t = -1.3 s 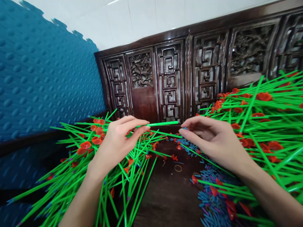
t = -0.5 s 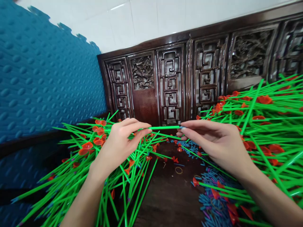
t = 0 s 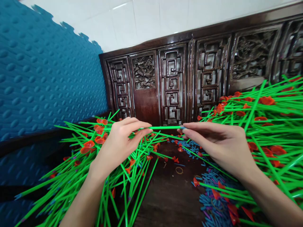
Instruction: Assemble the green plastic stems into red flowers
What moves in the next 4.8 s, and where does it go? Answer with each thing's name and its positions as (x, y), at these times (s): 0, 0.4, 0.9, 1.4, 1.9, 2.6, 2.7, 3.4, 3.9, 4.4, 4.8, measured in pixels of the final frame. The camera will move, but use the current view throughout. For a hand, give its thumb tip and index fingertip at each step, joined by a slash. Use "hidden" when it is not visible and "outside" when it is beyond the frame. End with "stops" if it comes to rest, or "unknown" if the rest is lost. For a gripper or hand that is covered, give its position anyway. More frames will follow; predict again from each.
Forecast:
green stem with red flower cup: (153, 128) (153, 128) (153, 130) (154, 130) (142, 121) (153, 147) (154, 148) (161, 155) (162, 158) (162, 157) (134, 117)
left hand: (150, 131)/(153, 128) (149, 130)/(152, 127) (150, 132)/(152, 130) (151, 131)/(153, 130) (151, 130)/(155, 128) (146, 121)/(144, 107) (150, 124)/(150, 110) (159, 138)/(162, 134) (165, 145)/(164, 139) (164, 143)/(162, 137) (125, 118)/(122, 119)
right hand: (185, 132)/(183, 127) (184, 133)/(182, 129) (185, 133)/(181, 129) (184, 134)/(179, 131) (172, 154)/(167, 150) (165, 181)/(166, 180) (166, 181)/(166, 180) (165, 189)/(167, 183) (158, 178)/(159, 178) (157, 180)/(160, 180) (183, 155)/(192, 162)

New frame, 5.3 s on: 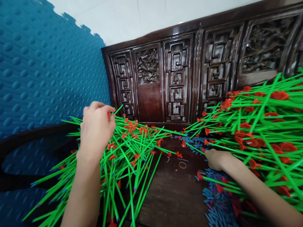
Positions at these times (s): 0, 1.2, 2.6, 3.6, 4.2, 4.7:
green stem with red flower cup: hidden (157, 114) (155, 127) (166, 137) (156, 122) (162, 147)
small blue plastic peg: hidden hidden (186, 129) (182, 137) hidden hidden
left hand: (114, 114)/(116, 113) (148, 120)/(154, 112) (153, 126)/(155, 127) (162, 138)/(165, 138) (165, 129)/(169, 123) (151, 124)/(165, 112)
right hand: (203, 162)/(204, 157) (195, 150)/(197, 155) (191, 133)/(188, 133) (186, 139)/(184, 140) (171, 166)/(172, 162) (168, 181)/(170, 179)

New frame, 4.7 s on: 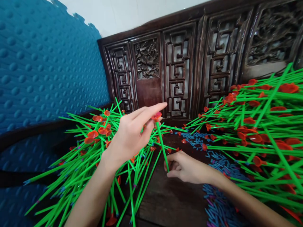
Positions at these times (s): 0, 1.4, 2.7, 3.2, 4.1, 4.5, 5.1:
green stem with red flower cup: (162, 143) (170, 149) (171, 147) (143, 124) hidden hidden hidden
green stem with red flower cup: hidden hidden hidden hidden (230, 150) (211, 166) (152, 165)
left hand: (149, 120)/(165, 106) (172, 136)/(172, 134) (173, 139)/(176, 138) (141, 110)/(137, 101) (82, 101)/(79, 93) (100, 99)/(90, 104) (170, 156)/(180, 154)
right hand: (168, 177)/(170, 175) (165, 178)/(168, 174) (154, 159)/(169, 171) (164, 163)/(167, 154) (207, 173)/(203, 172) (188, 153)/(184, 151) (179, 135)/(172, 130)

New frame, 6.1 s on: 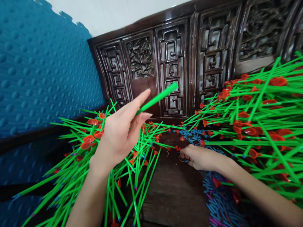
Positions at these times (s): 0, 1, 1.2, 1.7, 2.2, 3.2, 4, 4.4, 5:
green stem with red flower cup: (148, 105) (160, 127) (160, 127) (164, 131) (148, 117) (163, 150) (166, 153) (166, 155) (124, 126)
small blue plastic peg: hidden (186, 126) (186, 126) (185, 132) hidden hidden hidden hidden hidden
left hand: (146, 114)/(152, 94) (157, 130)/(167, 122) (157, 130)/(167, 123) (153, 133)/(168, 127) (148, 117)/(160, 112) (163, 129)/(169, 118) (165, 132)/(176, 126) (168, 134)/(176, 125) unknown
right hand: (194, 161)/(182, 159) (187, 130)/(188, 128) (187, 130)/(188, 128) (185, 135)/(183, 133) (171, 164)/(171, 158) (170, 185)/(172, 180) (164, 174)/(167, 174) (163, 174)/(167, 175) (196, 140)/(204, 145)

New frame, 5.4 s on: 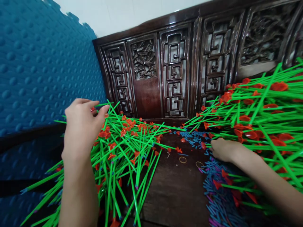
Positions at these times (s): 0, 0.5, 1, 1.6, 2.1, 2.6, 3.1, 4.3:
green stem with red flower cup: hidden (206, 139) (180, 177) (160, 110) (141, 78) (161, 116) (160, 123) (159, 128)
green stem with red flower cup: hidden (211, 142) (187, 181) (187, 190) stops
left hand: (109, 105)/(104, 103) (137, 111)/(135, 106) (150, 120)/(148, 118) (153, 135)/(161, 123) (145, 108)/(143, 96) (154, 122)/(162, 114) (155, 125)/(161, 121) (154, 129)/(159, 128)
right hand: (213, 150)/(212, 152) (185, 151)/(188, 154) (187, 184)/(183, 182) (181, 147)/(171, 140) (207, 171)/(197, 168) (203, 170)/(193, 166) (187, 135)/(187, 135) (188, 134)/(187, 134)

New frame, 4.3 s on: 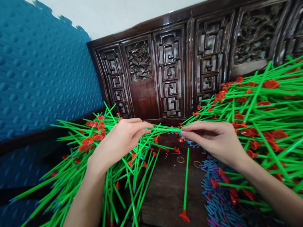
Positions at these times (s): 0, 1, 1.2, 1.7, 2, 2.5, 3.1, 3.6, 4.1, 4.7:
green stem with red flower cup: (154, 129) (158, 150) (161, 153) (164, 156) (165, 156) (162, 156) (164, 160) (145, 128) (80, 103) hidden
green stem with red flower cup: (186, 182) (186, 182) (186, 182) (186, 182) (186, 182) (186, 182) (186, 182) (186, 182) (186, 182) (161, 157)
left hand: (148, 130)/(154, 129) (155, 125)/(159, 111) (160, 134)/(167, 125) (163, 138)/(174, 130) (161, 138)/(173, 131) (160, 136)/(172, 132) (165, 144)/(181, 137) (124, 123)/(140, 113) (105, 122)/(112, 99) (164, 169)/(161, 160)
right hand: (182, 134)/(181, 134) (169, 184)/(168, 180) (169, 186)/(168, 184) (164, 184)/(164, 181) (164, 184)/(166, 182) (163, 184)/(166, 182) (163, 181)/(162, 176) (172, 169)/(175, 166) (197, 173)/(182, 174) (175, 150)/(169, 155)

